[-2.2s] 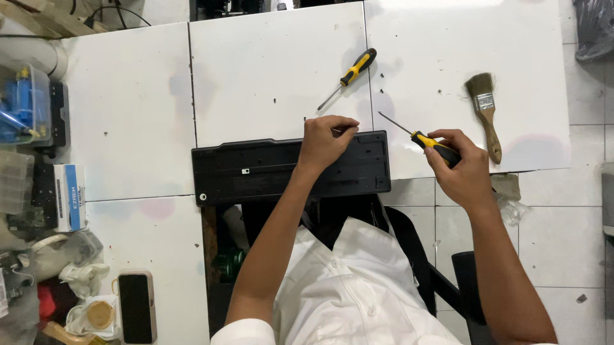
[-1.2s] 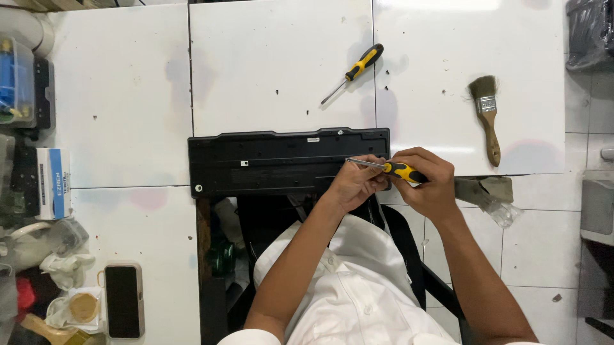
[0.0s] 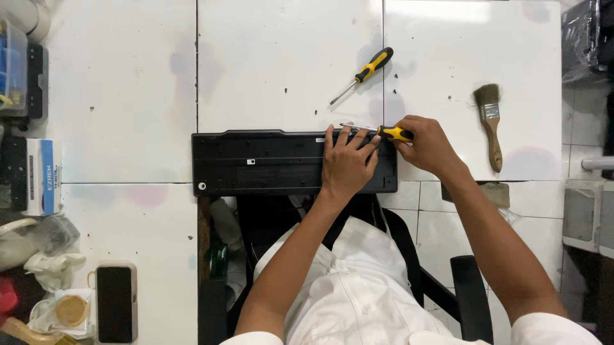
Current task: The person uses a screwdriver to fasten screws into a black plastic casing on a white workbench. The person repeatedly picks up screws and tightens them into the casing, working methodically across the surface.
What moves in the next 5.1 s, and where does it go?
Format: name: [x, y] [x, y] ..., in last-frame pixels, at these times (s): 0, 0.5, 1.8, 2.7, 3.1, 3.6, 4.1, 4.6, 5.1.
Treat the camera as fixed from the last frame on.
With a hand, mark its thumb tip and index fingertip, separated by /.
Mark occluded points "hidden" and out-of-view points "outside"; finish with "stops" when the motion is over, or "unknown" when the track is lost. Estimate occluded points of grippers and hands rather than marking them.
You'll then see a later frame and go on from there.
yellow and black screwdriver: [384, 131] [387, 128] [435, 146] [411, 134] [411, 127] stops
small dark screw: [341, 125] [346, 118] [394, 138] hidden hidden hidden hidden hidden hidden
right hand: [395, 141]/[394, 133] [392, 141]/[391, 127] [439, 154]/[438, 141] [411, 128]/[422, 132] [408, 133]/[410, 119] [416, 122]/[421, 118] [419, 136]/[414, 122] [414, 136]/[414, 114] [420, 132]/[424, 126]

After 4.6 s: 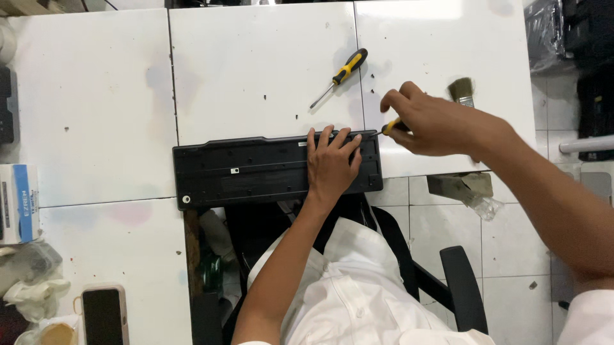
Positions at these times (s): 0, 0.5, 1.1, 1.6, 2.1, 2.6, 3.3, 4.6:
yellow and black screwdriver: [392, 126] [390, 124] [397, 128] [385, 136] [382, 131] [379, 135] [403, 134] [426, 144]
left hand: [357, 150]/[360, 138] [358, 149]/[360, 139] [359, 147]/[361, 137] [380, 135]/[384, 129] [378, 138]/[381, 131] [379, 138]/[378, 139] [332, 117]/[331, 111] [263, 99]/[258, 100]
right hand: [392, 133]/[391, 112] [397, 129]/[402, 123] [411, 137]/[415, 127] [402, 147]/[404, 144] [400, 134]/[404, 144] [397, 137]/[393, 140] [400, 138]/[403, 131] [429, 152]/[436, 139]

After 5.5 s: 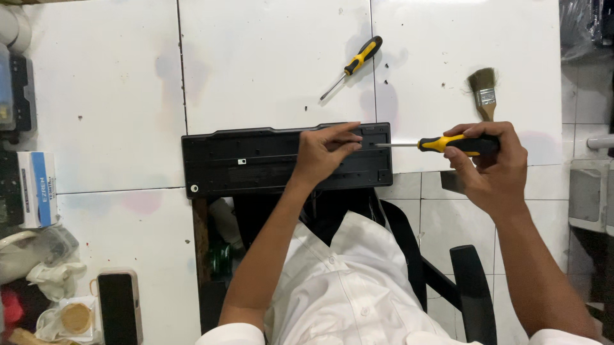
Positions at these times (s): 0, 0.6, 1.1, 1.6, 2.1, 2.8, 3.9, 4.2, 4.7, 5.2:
yellow and black screwdriver: [436, 145] [431, 149] [430, 153] [433, 154] [434, 149] [441, 146] [452, 143] [401, 148] [408, 168] [411, 164]
small dark screw: [328, 124] [371, 150] [372, 153] [378, 154] hidden hidden hidden hidden [378, 136] [385, 132]
left hand: [360, 146]/[359, 124] [369, 155]/[367, 131] [371, 158]/[370, 138] [376, 157]/[381, 143] [372, 154]/[373, 151] [368, 134]/[368, 146] [351, 131]/[350, 107] [367, 139]/[368, 118] [380, 142]/[379, 136] [386, 137]/[384, 133]
right hand: [448, 148]/[471, 136] [444, 154]/[466, 141] [437, 159]/[459, 145] [442, 152]/[461, 147] [441, 149]/[463, 141] [446, 145]/[469, 137] [455, 134]/[471, 118] [371, 138]/[371, 134] [382, 141]/[380, 143] [392, 131]/[391, 129]

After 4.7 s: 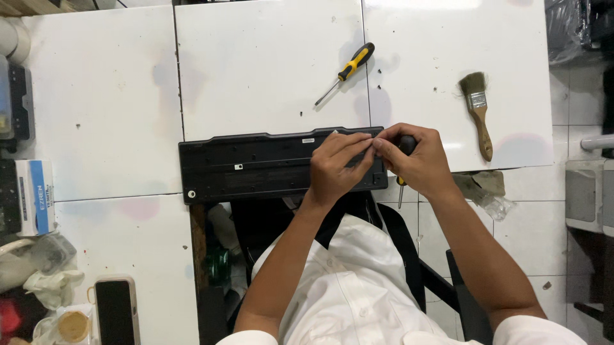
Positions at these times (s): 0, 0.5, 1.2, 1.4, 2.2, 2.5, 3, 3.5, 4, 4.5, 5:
yellow and black screwdriver: [403, 171] [406, 167] [422, 157] [422, 157] [425, 163] [425, 163] [426, 162] [410, 146] [404, 145] stops
small dark screw: [373, 140] [380, 136] [380, 159] [380, 159] [381, 162] [382, 162] [384, 164] hidden hidden hidden hidden
left hand: [375, 145]/[374, 140] [381, 141]/[379, 137] [381, 156]/[382, 153] [382, 158]/[382, 155] [381, 163]/[382, 161] [381, 162]/[382, 162] [386, 166]/[387, 162] [381, 154]/[380, 153] [376, 155]/[375, 155] [368, 156]/[373, 151] [374, 157]/[376, 154]
right hand: [377, 144]/[375, 146] [386, 134]/[386, 132] [464, 132]/[448, 154] [463, 132]/[448, 154] [454, 151]/[445, 167] [462, 150]/[451, 167] [445, 149]/[444, 162] [400, 149]/[408, 141] [393, 150]/[401, 142] stops

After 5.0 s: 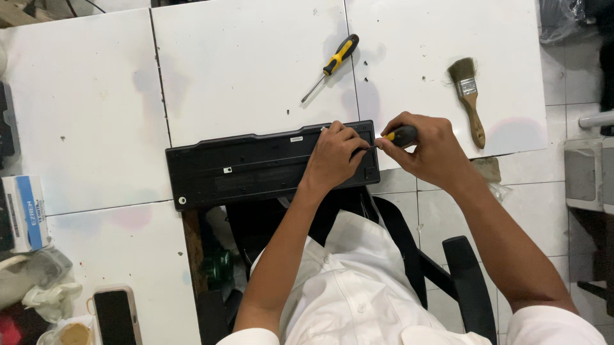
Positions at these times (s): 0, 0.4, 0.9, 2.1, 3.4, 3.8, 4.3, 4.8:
yellow and black screwdriver: [390, 138] [389, 130] [377, 145] [384, 146] [383, 144] [387, 144] [381, 148] [381, 143]
left hand: [364, 152]/[366, 149] [381, 145]/[380, 140] [374, 150]/[377, 143] [360, 165]/[363, 142] [378, 147]/[380, 139] [379, 152]/[379, 133] [381, 152]/[380, 145] [378, 153]/[378, 142]
right hand: [380, 140]/[387, 135] [381, 139]/[389, 124] [374, 150]/[359, 122] [388, 154]/[396, 142] [400, 156]/[396, 144] [394, 137]/[415, 140] [385, 148]/[398, 146] [374, 132]/[375, 123]

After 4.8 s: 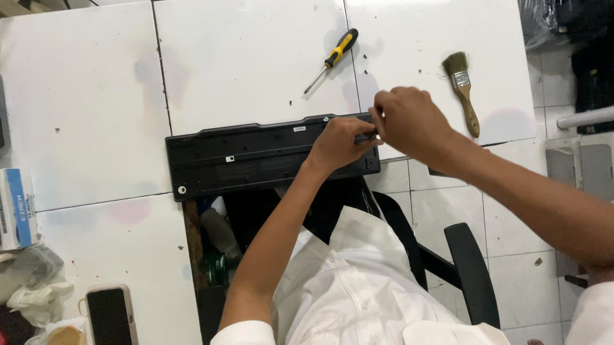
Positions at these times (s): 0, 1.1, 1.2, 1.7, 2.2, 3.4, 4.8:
yellow and black screwdriver: [384, 129] [394, 137] [388, 139] [385, 127] [385, 133] [386, 123] [380, 120]
left hand: [379, 141]/[379, 131] [365, 152]/[365, 136] [364, 151]/[364, 136] [364, 142]/[364, 137] [364, 141]/[363, 139] [347, 178]/[364, 134] [376, 133]/[376, 125]
right hand: [377, 118]/[378, 110] [399, 145]/[411, 135] [394, 145]/[392, 136] [383, 126]/[391, 122] [379, 132]/[393, 129] [387, 120]/[391, 103] [387, 125]/[389, 114]

